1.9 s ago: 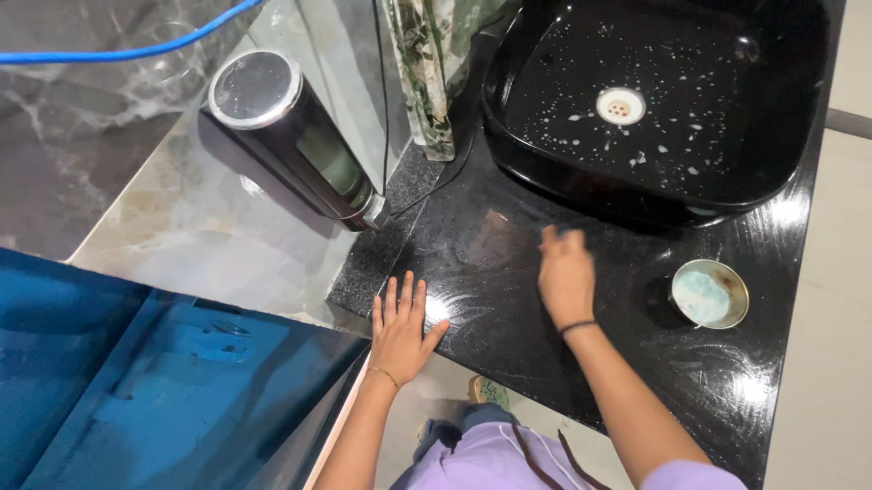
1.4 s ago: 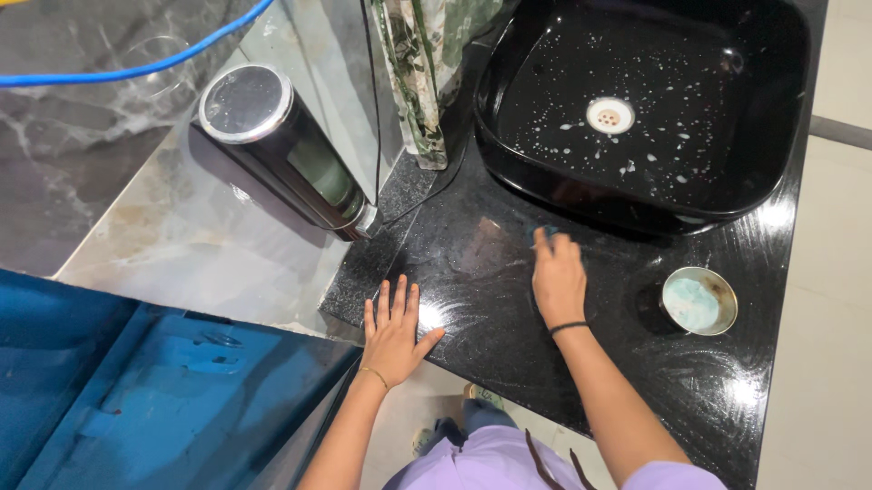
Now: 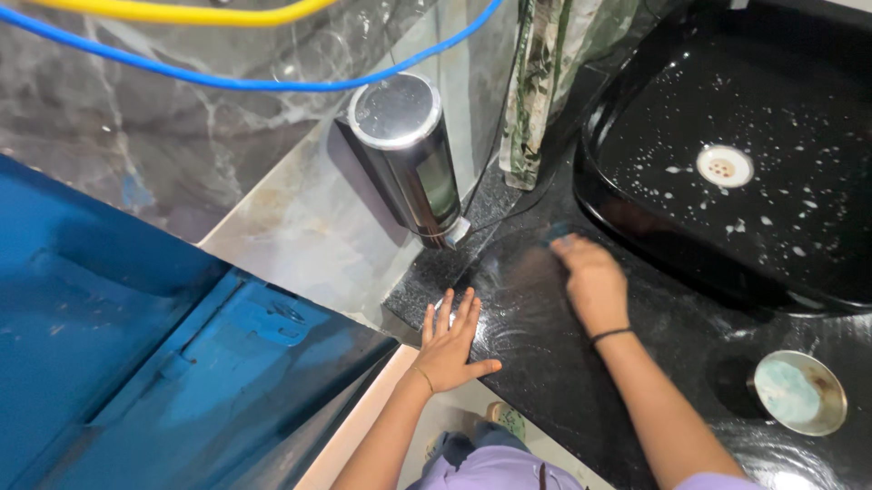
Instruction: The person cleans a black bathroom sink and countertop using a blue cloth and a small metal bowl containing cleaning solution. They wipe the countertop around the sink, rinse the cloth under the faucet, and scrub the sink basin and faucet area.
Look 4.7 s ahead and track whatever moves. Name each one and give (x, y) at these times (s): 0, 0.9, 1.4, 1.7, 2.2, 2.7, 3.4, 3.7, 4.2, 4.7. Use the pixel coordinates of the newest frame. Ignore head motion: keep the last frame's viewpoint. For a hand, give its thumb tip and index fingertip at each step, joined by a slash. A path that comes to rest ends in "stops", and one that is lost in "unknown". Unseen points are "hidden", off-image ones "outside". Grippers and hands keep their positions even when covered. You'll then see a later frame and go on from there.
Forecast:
small blue cloth: (559, 235) (527, 170) (510, 183) (513, 193) (519, 211) (568, 202) (567, 230) (601, 247) (663, 278) (735, 314)
right hand: (579, 268)/(556, 243) (528, 190)/(518, 177) (509, 206)/(499, 182) (467, 271)/(452, 254) (527, 233)/(520, 217) (557, 216)/(562, 220) (564, 246)/(569, 235) (569, 208)/(570, 213) (624, 244)/(630, 250) (712, 309)/(716, 305)

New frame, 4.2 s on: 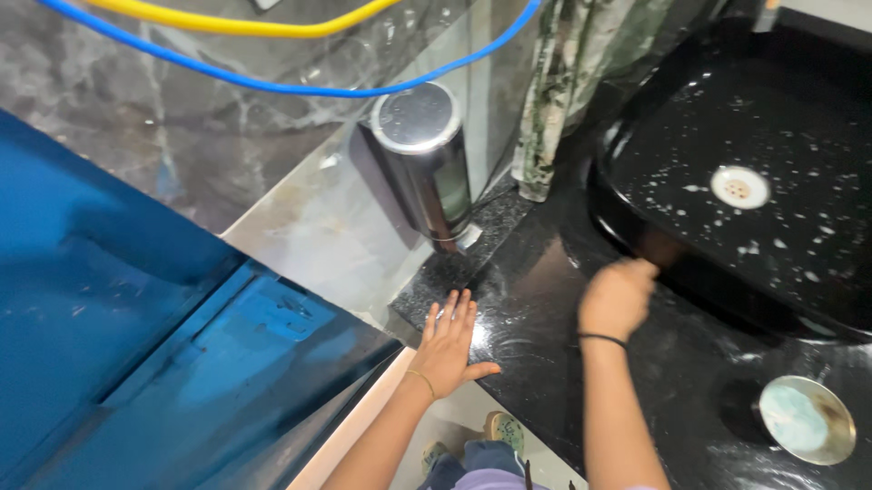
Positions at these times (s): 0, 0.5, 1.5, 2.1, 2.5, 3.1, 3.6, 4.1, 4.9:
small blue cloth: (662, 297) (731, 335) (429, 314) (482, 339) (449, 347) (487, 375) outside outside outside
left hand: (498, 370)/(470, 301) (495, 367)/(467, 300) (443, 391)/(437, 358) (402, 376)/(407, 353) (433, 357)/(441, 335) (463, 363)/(464, 332) (550, 413)/(562, 385) outside/(704, 442) outside/(734, 477)
right hand: (625, 261)/(630, 267) (709, 329)/(713, 325) (444, 338)/(427, 315) (501, 367)/(475, 347) (459, 373)/(447, 356) (495, 408)/(482, 376) outside outside outside

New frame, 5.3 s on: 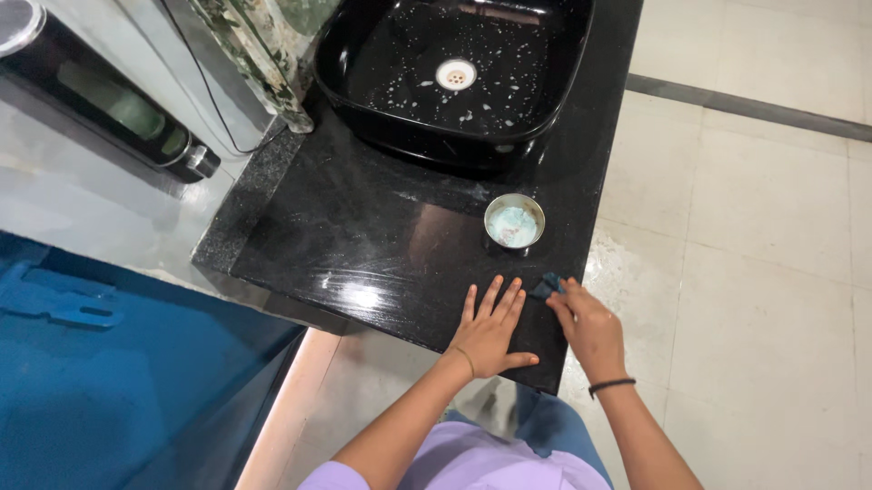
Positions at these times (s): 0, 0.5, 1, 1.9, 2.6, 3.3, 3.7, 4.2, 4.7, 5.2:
small blue cloth: (549, 286) (556, 253) (553, 252) (513, 169) (534, 191) (569, 134) (556, 214) (536, 220) (588, 82) (573, 82)
small metal bowl: (514, 222) (514, 222) (459, 206) (399, 177) stops
left hand: (536, 361)/(518, 291) (567, 286)/(527, 249) (493, 246)/(457, 228) (450, 237)/(402, 220) (489, 301)/(444, 286) (542, 275)/(493, 262) (533, 245)/(492, 240) (545, 250)/(504, 241) (566, 208)/(506, 202) (563, 171)/(503, 183)
right hand: (554, 303)/(559, 299) (570, 272)/(565, 266) (570, 252)/(562, 246) (511, 186)/(501, 178) (558, 193)/(534, 199) (579, 150)/(562, 132) (577, 214)/(560, 216) (559, 226)/(539, 223) (597, 92)/(587, 83) (566, 112)/(540, 111)

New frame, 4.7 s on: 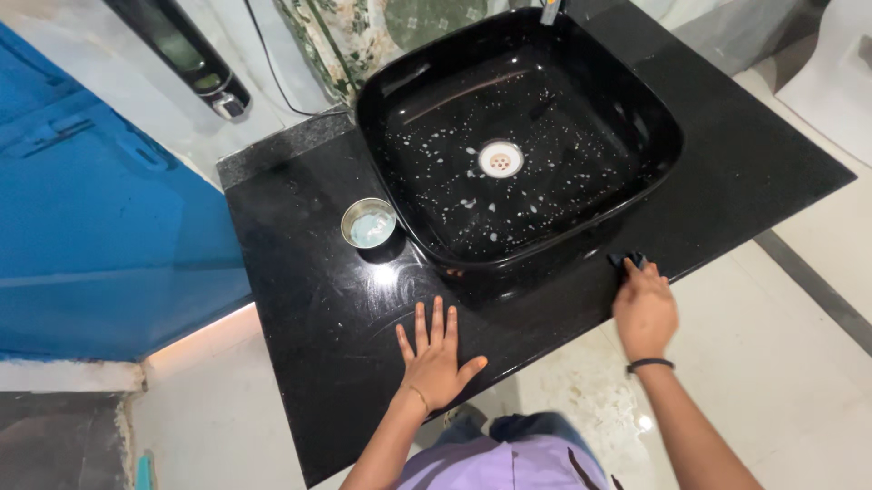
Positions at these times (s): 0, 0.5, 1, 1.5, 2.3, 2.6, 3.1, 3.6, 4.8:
small blue cloth: (627, 263) (624, 248) (621, 234) (742, 171) (683, 202) (660, 215) (772, 137) (793, 118) (774, 132)
left hand: (485, 359)/(447, 308) (524, 324)/(464, 289) (598, 278)/(592, 240) (634, 302)/(591, 245) (603, 274)/(588, 257) (621, 276)/(591, 254) (716, 226)/(662, 205) (680, 217)/(630, 200) (724, 227)/(663, 204)
right hand: (627, 280)/(625, 263) (590, 273)/(563, 252) (634, 258)/(614, 247) (738, 201)/(726, 183) (697, 236)/(686, 230) (665, 242)/(645, 232) (764, 170)/(751, 152) (793, 140)/(772, 132) (727, 189)/(703, 180)

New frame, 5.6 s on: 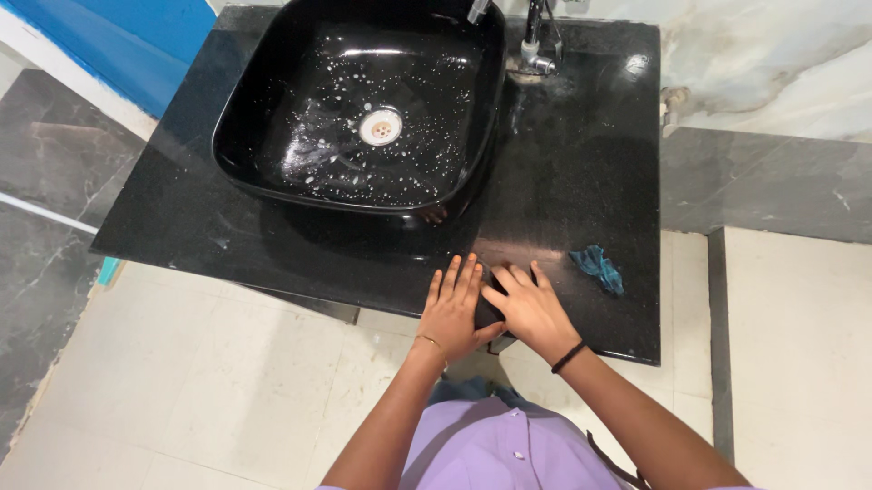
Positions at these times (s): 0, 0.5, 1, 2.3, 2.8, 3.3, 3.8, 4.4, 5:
small blue cloth: (598, 268) (598, 268) (598, 268) (598, 268) (598, 268) (598, 268) (598, 268) (618, 248) (503, 282)
left hand: (504, 328)/(475, 264) (509, 329)/(467, 262) (510, 328)/(467, 261) (508, 340)/(467, 260) (506, 335)/(475, 263) (506, 339)/(477, 264) (509, 335)/(477, 261) (464, 299)/(417, 247) (467, 321)/(419, 247)
right hand: (502, 319)/(487, 288) (543, 301)/(526, 282) (540, 294)/(531, 273) (503, 288)/(484, 263) (496, 308)/(464, 265) (487, 277)/(466, 248) (538, 272)/(509, 248) (610, 273)/(598, 249) (532, 319)/(497, 293)

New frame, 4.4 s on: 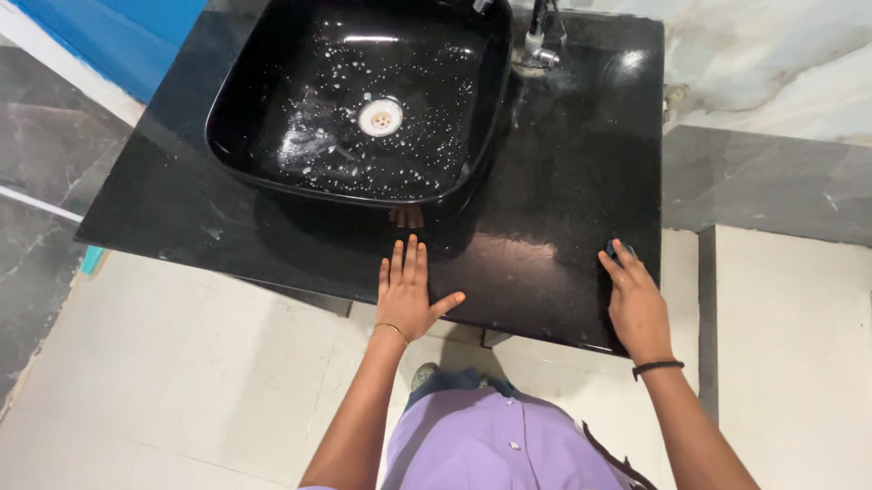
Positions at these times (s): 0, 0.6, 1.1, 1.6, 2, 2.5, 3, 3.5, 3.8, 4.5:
small blue cloth: (620, 253) (505, 284) (464, 257) (535, 269) (453, 259) (353, 246) (256, 233) (212, 213) (208, 170) hidden
left hand: (462, 299)/(416, 245) (465, 321)/(417, 246) (452, 312)/(433, 259) (319, 284)/(292, 243) (261, 260)/(219, 225) (221, 254)/(176, 225) (225, 255)/(180, 223) (226, 263)/(187, 222) stops
right hand: (609, 278)/(598, 253) (531, 321)/(496, 294) (466, 294)/(449, 265) (518, 284)/(553, 265) (326, 304)/(336, 261) (295, 280)/(308, 237) (264, 272)/(274, 232) (229, 252)/(232, 218) (207, 207)/(232, 169) (205, 214)/(236, 170)

